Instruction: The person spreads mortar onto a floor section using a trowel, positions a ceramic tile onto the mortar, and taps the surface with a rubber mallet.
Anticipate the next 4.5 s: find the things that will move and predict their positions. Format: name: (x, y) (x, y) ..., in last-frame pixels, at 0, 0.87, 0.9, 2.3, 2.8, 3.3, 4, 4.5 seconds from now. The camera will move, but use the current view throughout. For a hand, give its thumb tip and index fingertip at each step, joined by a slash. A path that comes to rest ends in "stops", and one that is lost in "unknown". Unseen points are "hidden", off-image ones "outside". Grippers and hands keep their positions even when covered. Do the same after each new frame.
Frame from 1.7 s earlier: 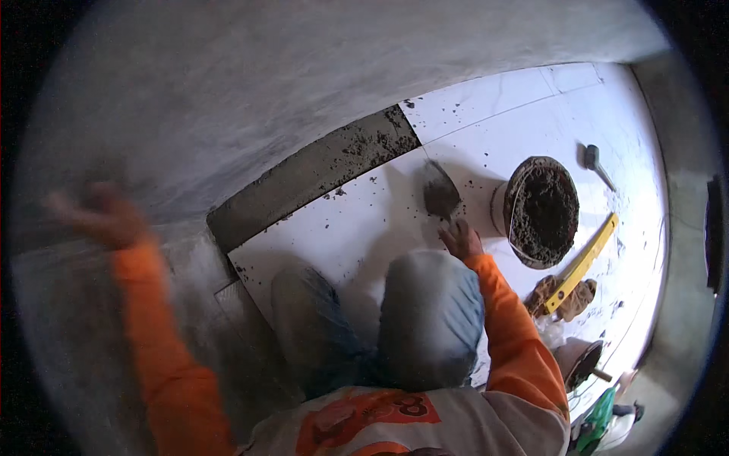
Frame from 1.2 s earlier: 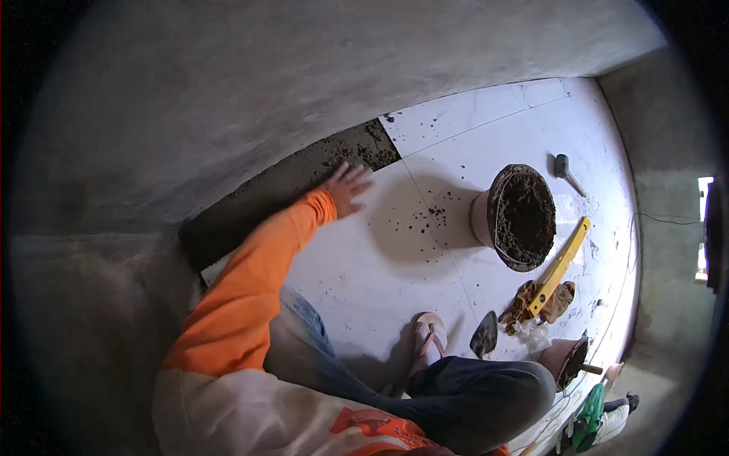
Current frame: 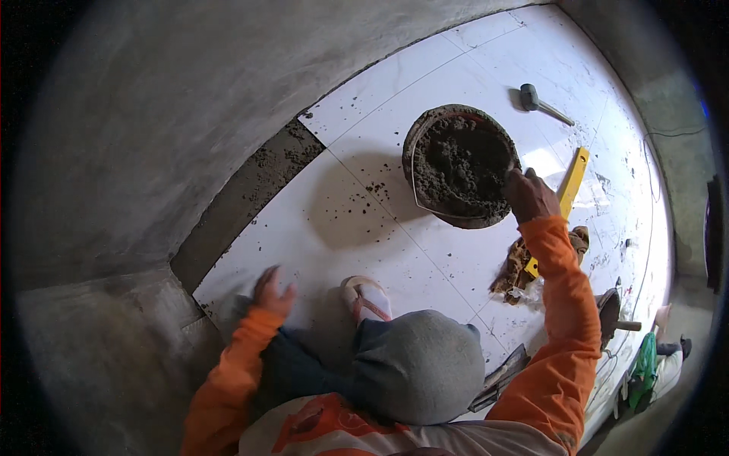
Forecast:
wooden-handled mortar trowel: (497, 182) (473, 226) (473, 217) (479, 190) (480, 182) (486, 180) (286, 156) (512, 179)
large mortar bucket with wire handle: (460, 165) (470, 170) (470, 173) (463, 161) (466, 164) (459, 162) (446, 178) (470, 166)
left hand: (294, 285)/(282, 264) (472, 142)/(475, 124) (482, 127)/(484, 103) (474, 211)/(447, 155) (474, 185)/(448, 143) (442, 192)/(427, 153) (247, 302)/(227, 293) (428, 200)/(417, 162)
right hand: (515, 188)/(518, 178) (498, 270)/(505, 261) (499, 258)/(505, 250) (501, 208)/(506, 212) (485, 202)/(489, 209) (499, 198)/(504, 210) (321, 186)/(312, 172) (521, 189)/(523, 186)

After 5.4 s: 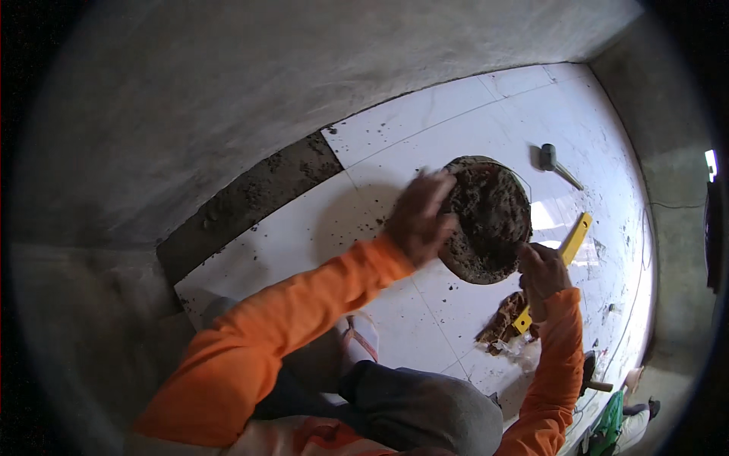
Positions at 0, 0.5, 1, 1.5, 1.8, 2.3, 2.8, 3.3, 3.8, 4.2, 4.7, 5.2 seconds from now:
wooden-handled mortar trowel: (505, 230) (329, 153) (484, 214) (490, 240) stops
rectangular plastering float: hidden hidden hidden (473, 427) (446, 443) (426, 395) (390, 308) (341, 184) (371, 177) (376, 171) (355, 184) (329, 195)
left hand: (448, 223)/(446, 186) (229, 324)/(208, 306) (261, 283)/(254, 264) (205, 269)/(201, 261) (206, 272)/(202, 264) (214, 295)/(211, 287) (215, 293)/(215, 292) (239, 302)/(230, 293) (215, 322)/(211, 321) (233, 365)/(226, 365) (225, 362)/(222, 364) (226, 365)/(224, 365)
right hand: (529, 245)/(523, 262) (350, 196)/(353, 182) (491, 234)/(503, 232) (456, 415)/(466, 423) (453, 446)/(461, 455) (457, 426)/(468, 421) (432, 365)/(442, 352) (333, 202)/(351, 194) (370, 182)/(384, 182) (376, 167)/(392, 170) (356, 179)/(371, 182) (332, 192)/(353, 191)

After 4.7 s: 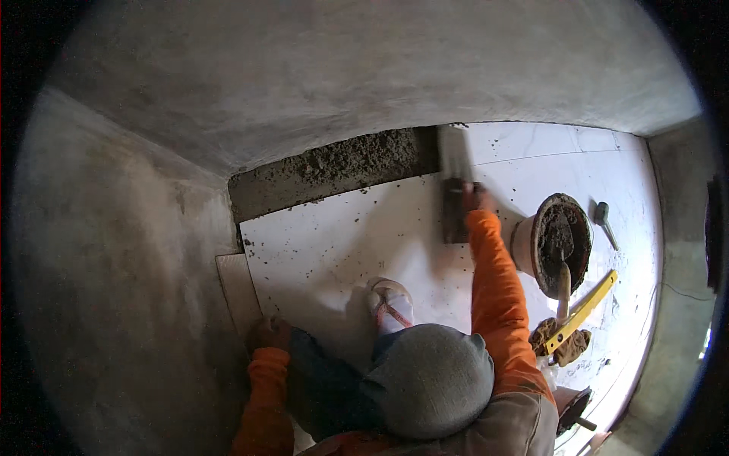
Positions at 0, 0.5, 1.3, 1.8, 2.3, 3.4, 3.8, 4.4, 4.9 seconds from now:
rectangular plastering float: (458, 184) (431, 185) (428, 200) (415, 187) (410, 190) (333, 206) (298, 216) (286, 219) (306, 243)
right hand: (462, 179)/(470, 186) (439, 183)/(452, 188) (430, 186)/(439, 194) (418, 178)/(423, 181) (404, 184)/(413, 185) (324, 208)/(341, 205) (296, 216)/(316, 209) (282, 226)/(297, 212) (321, 241)/(321, 222)

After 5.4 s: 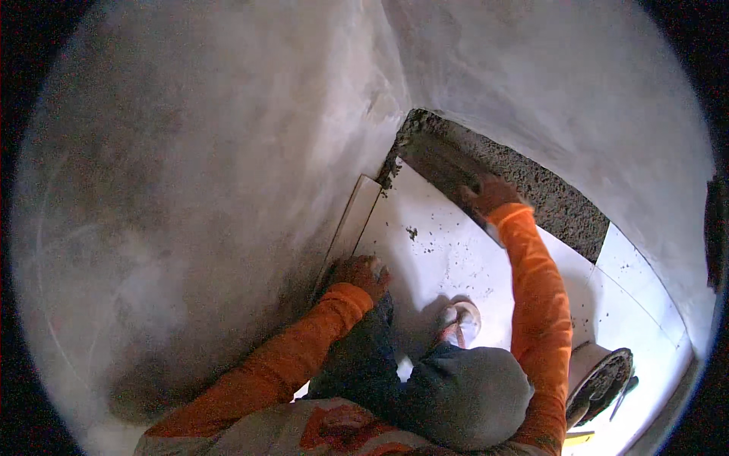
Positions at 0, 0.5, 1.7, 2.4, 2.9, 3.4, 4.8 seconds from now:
rectangular plastering float: (458, 182) (466, 182) (444, 196) (418, 181) (497, 210) (520, 244) (445, 214)
left hand: (386, 270)/(375, 262) (376, 271)/(368, 260) (380, 268)/(366, 257) (372, 270)/(364, 261) (371, 279)/(358, 260) (375, 274)/(364, 260) (383, 275)/(372, 265)
right hand: (462, 192)/(481, 182) (473, 200)/(489, 187) (433, 206)/(435, 203) (411, 187)/(423, 188) (491, 204)/(498, 210) (523, 247)/(520, 244) (433, 216)/(442, 221)

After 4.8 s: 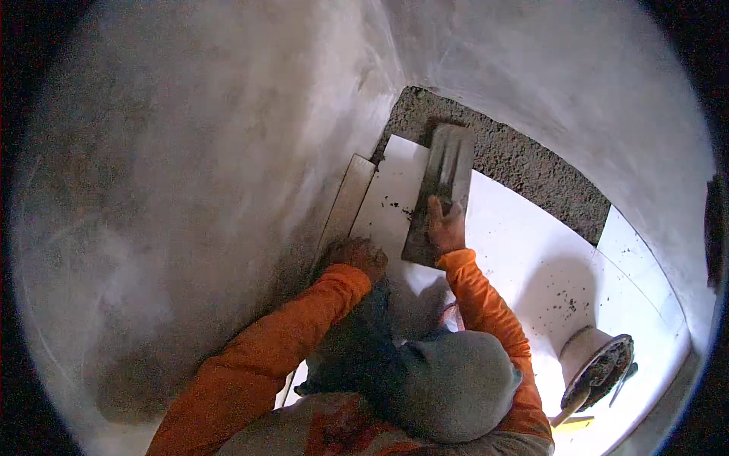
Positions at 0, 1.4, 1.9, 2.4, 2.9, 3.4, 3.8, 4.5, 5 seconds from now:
rectangular plastering float: (441, 195) (412, 154) (412, 155) (414, 176) (414, 159) (411, 170) (425, 163) (445, 179) (447, 155)
right hand: (429, 198)/(438, 202) (397, 146)/(413, 161) (401, 148)/(408, 164) (398, 171)/(410, 179) (390, 158)/(416, 162) (392, 165)/(392, 178) (407, 159)/(417, 165) (453, 192)/(464, 169) (449, 165)/(467, 144)

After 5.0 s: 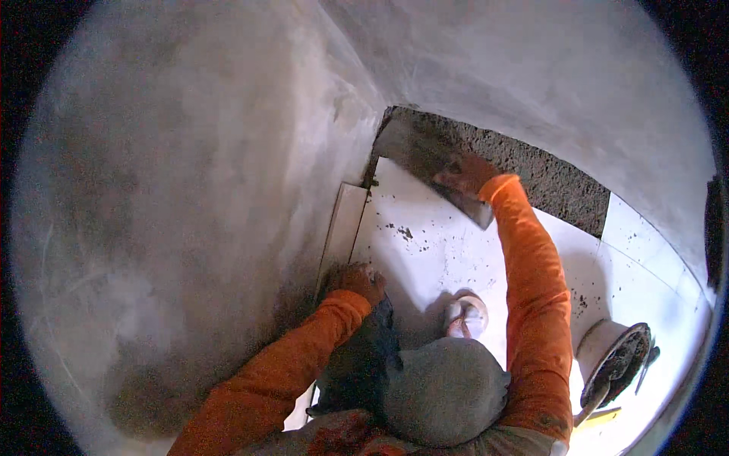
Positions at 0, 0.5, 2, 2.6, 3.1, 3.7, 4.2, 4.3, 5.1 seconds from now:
rectangular plastering float: (435, 170) (422, 172) (502, 205) (521, 213) (594, 261) (587, 249) (534, 218) (531, 213) (497, 206)
left hand: (380, 280)/(366, 272) (377, 280)/(365, 274) (365, 278)/(355, 268) (356, 272)/(346, 263) (356, 279)/(348, 269) (357, 270)/(346, 266) (369, 276)/(357, 274) (372, 278)/(361, 274) (373, 280)/(364, 269)
right hand: (437, 179)/(455, 155) (426, 178)/(440, 161) (508, 216)/(522, 212) (532, 224)/(542, 224) (597, 258)/(595, 260) (587, 238)/(591, 248) (532, 209)/(533, 219) (530, 198)/(532, 215) (490, 204)/(497, 208)

